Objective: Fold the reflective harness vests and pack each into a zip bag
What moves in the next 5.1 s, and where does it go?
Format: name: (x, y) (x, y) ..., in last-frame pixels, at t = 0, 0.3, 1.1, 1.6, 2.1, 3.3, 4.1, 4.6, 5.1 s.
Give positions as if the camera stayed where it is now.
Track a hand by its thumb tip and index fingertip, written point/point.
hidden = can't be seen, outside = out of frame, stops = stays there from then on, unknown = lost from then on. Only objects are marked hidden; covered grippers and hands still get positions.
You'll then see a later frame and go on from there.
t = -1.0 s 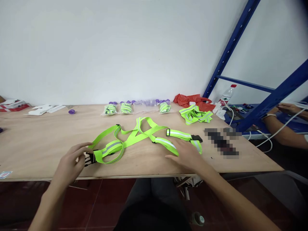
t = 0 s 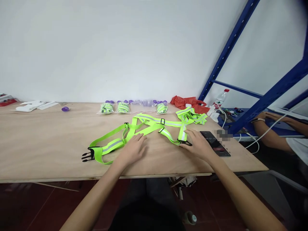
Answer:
neon green reflective harness vest: (142, 132) (140, 131) (134, 142) stops
left hand: (145, 147)/(147, 138) (150, 145)/(150, 135) (162, 151)/(166, 140) (152, 149)/(160, 151) (158, 155)/(162, 148) (169, 177)/(169, 159) (176, 162)/(175, 149) (179, 153)/(178, 143) (179, 152)/(177, 140)
right hand: (180, 142)/(182, 132) (178, 139)/(178, 139) (191, 144)/(191, 138) (208, 142)/(207, 141) (212, 145)/(210, 143) (206, 142)/(204, 139) (196, 136)/(192, 138) (188, 133)/(182, 140) unknown

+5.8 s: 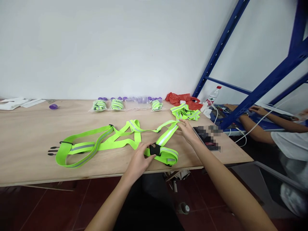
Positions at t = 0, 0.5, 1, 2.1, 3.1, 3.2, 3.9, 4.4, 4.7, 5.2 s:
neon green reflective harness vest: (127, 141) (125, 140) (130, 142) (132, 142) (138, 135) (140, 135) (143, 135) (143, 135) (142, 135) (140, 136)
left hand: (155, 154)/(155, 143) (151, 156)/(153, 145) (162, 158)/(161, 148) (162, 160)/(158, 149) (103, 154)/(102, 155) (101, 151)/(100, 154) (75, 130)/(70, 127) (85, 155)/(91, 149) (70, 153)/(79, 147) (83, 150)/(82, 152)
right hand: (176, 123)/(178, 120) (166, 169)/(169, 147) (177, 149)/(176, 142) (142, 133)/(137, 129) (129, 147)/(134, 150) (126, 158)/(130, 158) (128, 159)/(125, 151) (129, 159)/(126, 154) (130, 159)/(127, 156) (160, 152)/(157, 145)

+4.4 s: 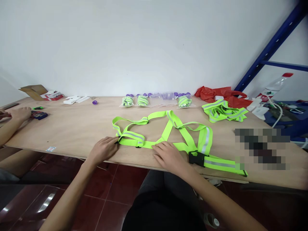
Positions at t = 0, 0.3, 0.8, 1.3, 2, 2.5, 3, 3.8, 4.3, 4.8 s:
neon green reflective harness vest: (169, 133) (169, 133) (167, 133) (166, 135) (163, 138) (163, 138) (164, 138) (167, 136) stops
left hand: (118, 144)/(122, 140) (108, 141)/(114, 137) (117, 140)/(115, 141) (119, 144)/(111, 143) (98, 138)/(97, 138) (105, 137)/(105, 133) (112, 126)/(108, 117) (161, 155)/(163, 143) (168, 156)/(167, 143) (171, 158)/(170, 145)
right hand: (155, 154)/(152, 150) (156, 155)/(154, 151) (191, 153)/(188, 146) (206, 164)/(202, 152) (209, 161)/(206, 150) (208, 160)/(206, 149) (208, 158)/(204, 146) (198, 159)/(195, 150) (192, 159)/(191, 150) (190, 159)/(188, 150)

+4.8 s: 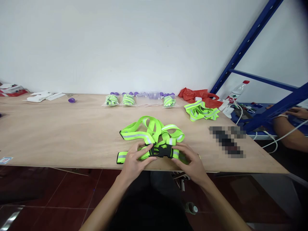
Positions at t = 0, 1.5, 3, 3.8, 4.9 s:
neon green reflective harness vest: (153, 138) (156, 143) (159, 137) (157, 133) (158, 138)
left hand: (155, 157)/(154, 145) (121, 164)/(128, 150) (162, 162)/(162, 151) (135, 112)/(134, 109) (159, 174)/(163, 154)
right hand: (172, 157)/(171, 149) (202, 164)/(198, 155) (159, 116)/(157, 112) (171, 103)/(171, 104) unknown

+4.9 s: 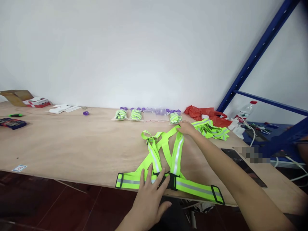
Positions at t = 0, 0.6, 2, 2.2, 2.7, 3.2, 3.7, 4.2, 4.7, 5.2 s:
neon green reflective harness vest: (165, 157) (163, 158) (162, 154) (161, 156) (159, 156) (158, 154) (157, 154) (159, 156) (159, 158) (162, 156)
left hand: (167, 201)/(171, 176) (169, 205)/(171, 176) (151, 130)/(151, 131) (152, 133)/(152, 132) (145, 125)/(143, 124) (148, 120)/(149, 115) (148, 117)/(146, 115) (149, 125)/(147, 120) (147, 117)/(147, 115) (153, 124)/(150, 119)

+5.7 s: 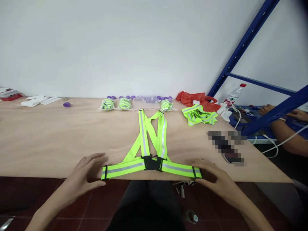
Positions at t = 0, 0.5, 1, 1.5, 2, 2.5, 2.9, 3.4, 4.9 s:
neon green reflective harness vest: (152, 145) (152, 145) (151, 144) (154, 141) stops
left hand: (102, 179)/(107, 160) (110, 173)/(109, 159) (124, 154)/(119, 145) (173, 170)/(176, 157) (167, 169)/(171, 158) (165, 172)/(169, 158) (164, 172)/(166, 165) (157, 170)/(165, 168) (148, 170)/(151, 164)
right hand: (196, 178)/(192, 165) (160, 178)/(154, 165) (143, 184)/(138, 167) (146, 191)/(141, 179) (195, 172)/(187, 159) (197, 164)/(193, 151) (152, 164)/(148, 149) (144, 164)/(141, 152) (163, 169)/(160, 162)

